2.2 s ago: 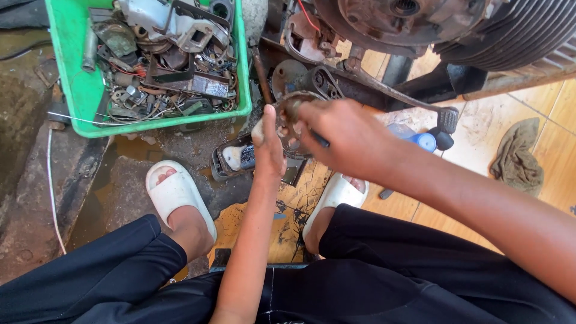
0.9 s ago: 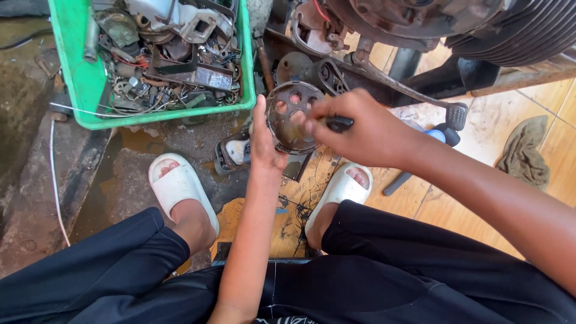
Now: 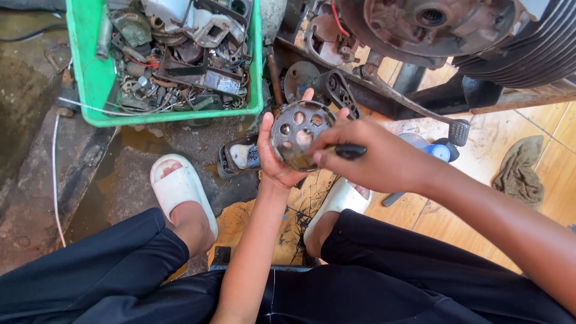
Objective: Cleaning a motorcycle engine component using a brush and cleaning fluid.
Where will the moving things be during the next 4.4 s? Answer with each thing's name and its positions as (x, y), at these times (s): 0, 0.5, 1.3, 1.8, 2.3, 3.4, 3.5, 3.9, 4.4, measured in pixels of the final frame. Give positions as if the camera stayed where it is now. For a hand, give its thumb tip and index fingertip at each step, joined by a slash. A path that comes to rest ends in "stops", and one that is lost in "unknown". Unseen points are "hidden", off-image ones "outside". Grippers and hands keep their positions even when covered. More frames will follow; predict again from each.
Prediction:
round perforated metal clutch basket: (303, 135) (312, 135) (296, 127) (293, 125) (292, 126) (294, 126) (293, 127) (284, 125) (285, 126)
black-handled cleaning brush: (331, 153) (346, 133) (340, 122) (336, 148) (336, 149) (341, 134) (344, 124) (334, 140) (332, 136)
left hand: (271, 110)/(312, 91) (286, 120)/(316, 91) (278, 118)/(291, 80) (273, 122)/(285, 79) (274, 126)/(286, 79) (274, 127)/(287, 81) (272, 126)/(287, 79) (265, 126)/(278, 79) (268, 126)/(279, 77)
right hand: (315, 152)/(311, 153) (333, 136)/(328, 133) (328, 136)/(326, 131) (324, 148)/(326, 148) (327, 142)/(328, 152) (325, 138)/(331, 152) (327, 129)/(323, 133) (327, 138)/(321, 147) (324, 138)/(313, 134)

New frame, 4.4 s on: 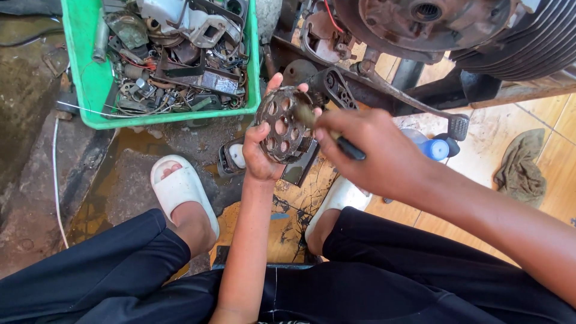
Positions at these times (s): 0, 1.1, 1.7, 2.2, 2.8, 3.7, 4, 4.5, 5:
black-handled cleaning brush: (330, 134) (326, 132) (312, 141) (341, 144) (328, 156) (333, 138) (338, 130) (317, 165) (331, 128)
left hand: (267, 125)/(277, 76) (262, 124)/(272, 76) (243, 124)/(264, 75) (267, 126)/(288, 78) (266, 128)/(289, 84) (259, 125)/(288, 82) (258, 124)/(288, 81) (259, 123)/(289, 82) (264, 123)/(293, 82)
right hand: (323, 136)/(311, 133) (320, 138)/(309, 134) (314, 134)/(298, 141) (328, 149)/(326, 149) (313, 158)/(309, 161) (316, 141)/(330, 148) (324, 135)/(324, 138) (310, 171)/(314, 170) (319, 136)/(330, 137)

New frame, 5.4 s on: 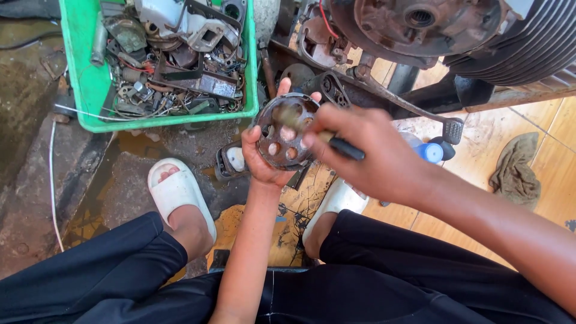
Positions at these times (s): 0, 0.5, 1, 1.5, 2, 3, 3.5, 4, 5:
black-handled cleaning brush: (320, 134) (328, 148) (310, 165) (323, 131) (315, 161) (305, 132) (309, 137) (336, 128) (335, 137)
left hand: (259, 126)/(286, 83) (257, 127)/(283, 84) (266, 128)/(291, 83) (260, 124)/(288, 82) (252, 124)/(281, 85) (259, 119)/(292, 89) (266, 119)/(288, 85) (275, 127)/(291, 83) (279, 131)/(288, 84)
right hand: (309, 140)/(317, 143) (318, 156)/(317, 159) (301, 171)/(303, 169) (311, 142)/(318, 144) (305, 163)/(307, 166) (316, 158)/(305, 154) (318, 153)/(320, 156) (326, 135)/(332, 136) (332, 142)/(335, 141)

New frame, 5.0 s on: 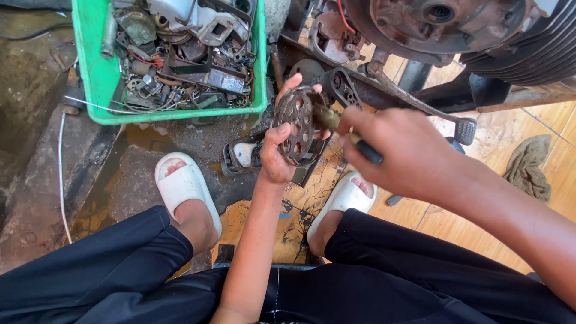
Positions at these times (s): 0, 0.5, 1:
black-handled cleaning brush: (347, 133) (351, 120) (344, 146)
right hand: (344, 138)/(346, 138) (342, 130)/(343, 126) (333, 149)/(337, 158)

